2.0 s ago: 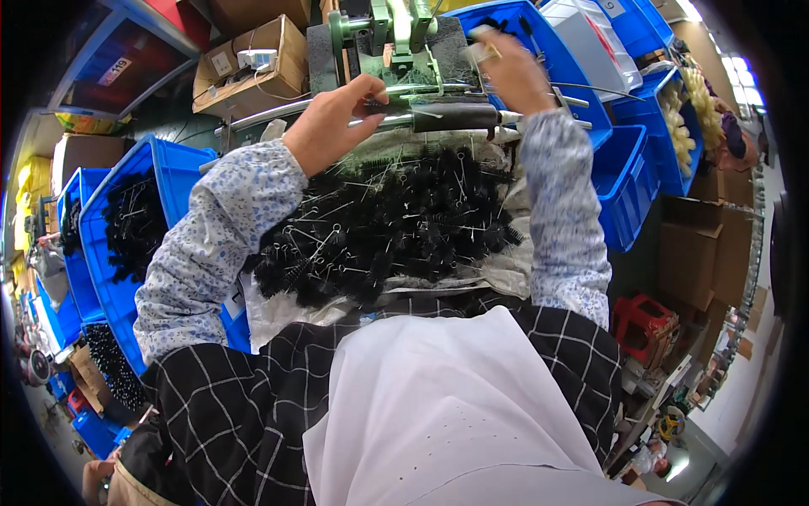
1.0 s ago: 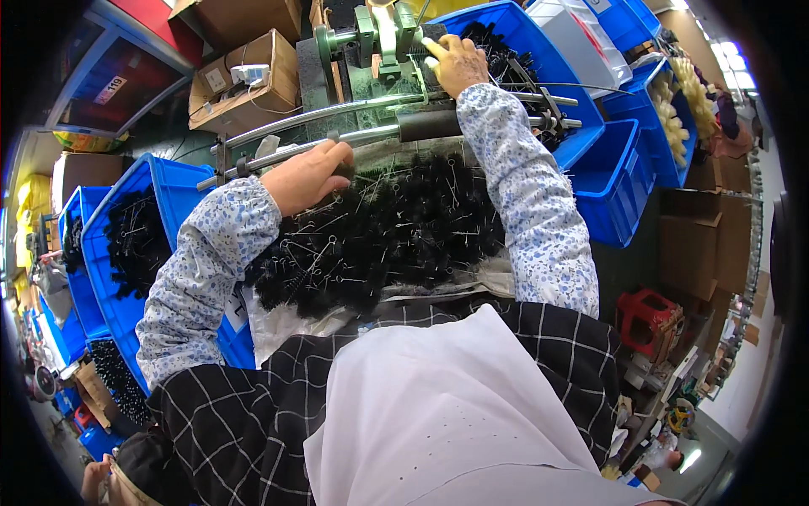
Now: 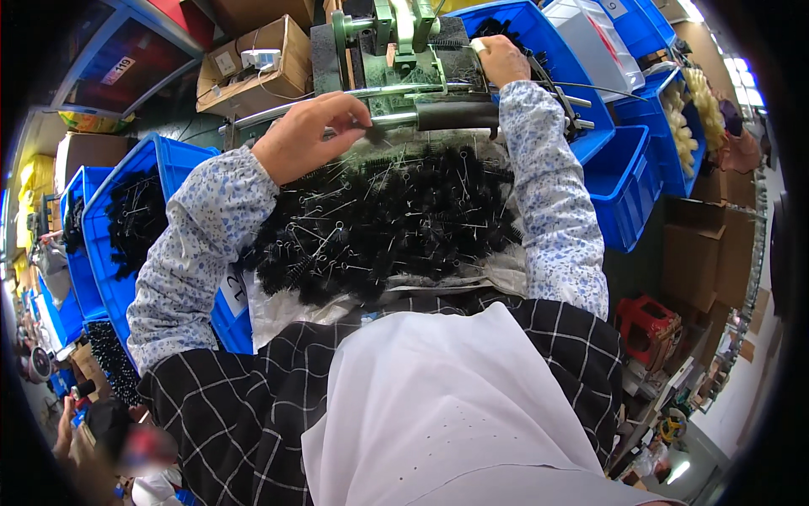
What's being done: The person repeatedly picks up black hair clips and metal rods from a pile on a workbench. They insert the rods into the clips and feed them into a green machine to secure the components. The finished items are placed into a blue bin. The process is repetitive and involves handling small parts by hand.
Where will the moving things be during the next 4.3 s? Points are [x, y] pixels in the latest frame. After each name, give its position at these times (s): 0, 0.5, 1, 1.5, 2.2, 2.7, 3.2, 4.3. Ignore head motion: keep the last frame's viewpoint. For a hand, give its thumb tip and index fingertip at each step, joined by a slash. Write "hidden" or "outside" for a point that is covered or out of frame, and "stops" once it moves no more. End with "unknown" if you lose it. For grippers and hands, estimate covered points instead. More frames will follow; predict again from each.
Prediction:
sliding machine carriage with black grip: [456, 115] [452, 116] [447, 117] [445, 118] [400, 118] [458, 115] [447, 117] [424, 118]
black bristle brush on wire stem: [373, 133] [389, 102] [445, 49] [439, 40] [415, 46] [460, 45] hidden hidden
black bristle brush on wire stem: hidden hidden hidden [358, 174] [363, 141] [372, 127] [424, 65] [431, 46]
left hand: [353, 137]/[360, 121] [389, 119]/[389, 100] [348, 194]/[362, 174] [355, 183]/[361, 172] [362, 153]/[369, 132] [369, 137]/[370, 117] [369, 143]/[374, 115] [353, 158]/[347, 138]
right hand: [475, 47]/[473, 40] [427, 102]/[420, 87] [461, 56]/[457, 45] [451, 54]/[458, 36] [427, 58]/[432, 52] [500, 46]/[493, 40] [437, 76]/[437, 66] [445, 58]/[449, 52]

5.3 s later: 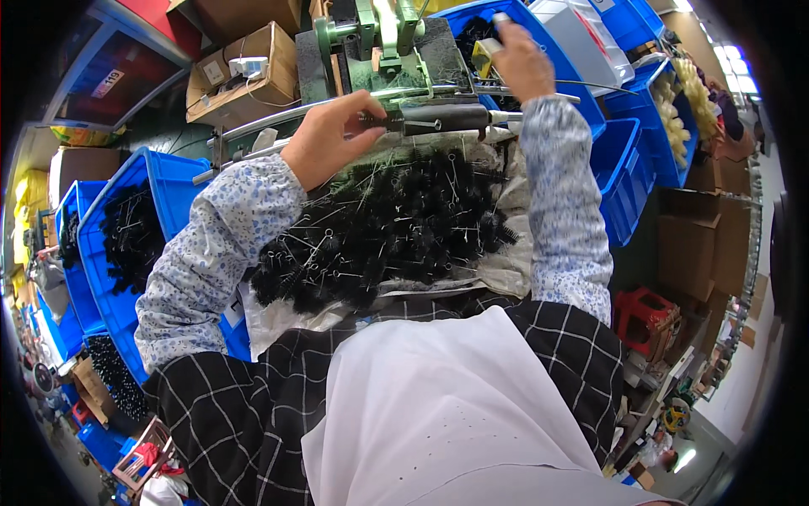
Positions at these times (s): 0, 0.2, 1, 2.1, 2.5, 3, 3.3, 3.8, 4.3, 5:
sliding machine carriage with black grip: [445, 118] [443, 118] [438, 120] [442, 117] [444, 118] [438, 120] [433, 121] [432, 120] [387, 124] [445, 118]
black bristle brush on wire stem: [389, 123] [379, 113] [423, 44] [436, 49] hidden hidden hidden hidden hidden hidden
black bristle brush on wire stem: hidden hidden hidden [361, 150] [390, 128] [433, 51] [425, 49] [421, 41] [402, 50] [451, 48]
black bristle brush on wire stem: hidden hidden hidden hidden hidden hidden hidden hidden [358, 182] [367, 145]
left hand: [381, 134]/[380, 117] [385, 124]/[384, 100] [357, 216]/[377, 184] [350, 157]/[361, 139] [377, 142]/[378, 124] [366, 219]/[378, 193] [369, 232]/[378, 208] [365, 224]/[369, 211] [358, 197]/[355, 176] [368, 159]/[372, 141]
right hand: [484, 48]/[490, 32] [401, 119]/[397, 99] [441, 51]/[434, 39] [459, 52]/[461, 45] [485, 48]/[491, 32] [450, 57]/[443, 47] [442, 54]/[437, 44] [438, 53]/[438, 39] [412, 60]/[416, 56] [482, 42]/[476, 37]

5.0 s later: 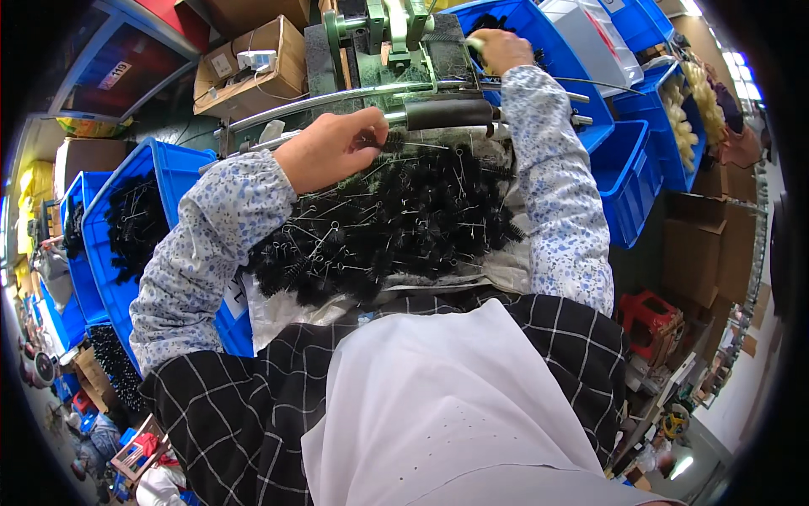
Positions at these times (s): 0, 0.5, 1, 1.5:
sliding machine carriage with black grip: [449, 114] [437, 114] stops
black bristle brush on wire stem: [372, 139] [419, 64] [429, 46] [424, 43]
black bristle brush on wire stem: hidden hidden [397, 177] [339, 163]
left hand: [372, 153]/[376, 135] [382, 148]/[382, 119] [393, 188]/[398, 170] [343, 173]/[344, 150]
right hand: [486, 38]/[479, 33] [435, 76]/[434, 67] [444, 52]/[439, 41] [441, 49]/[433, 39]

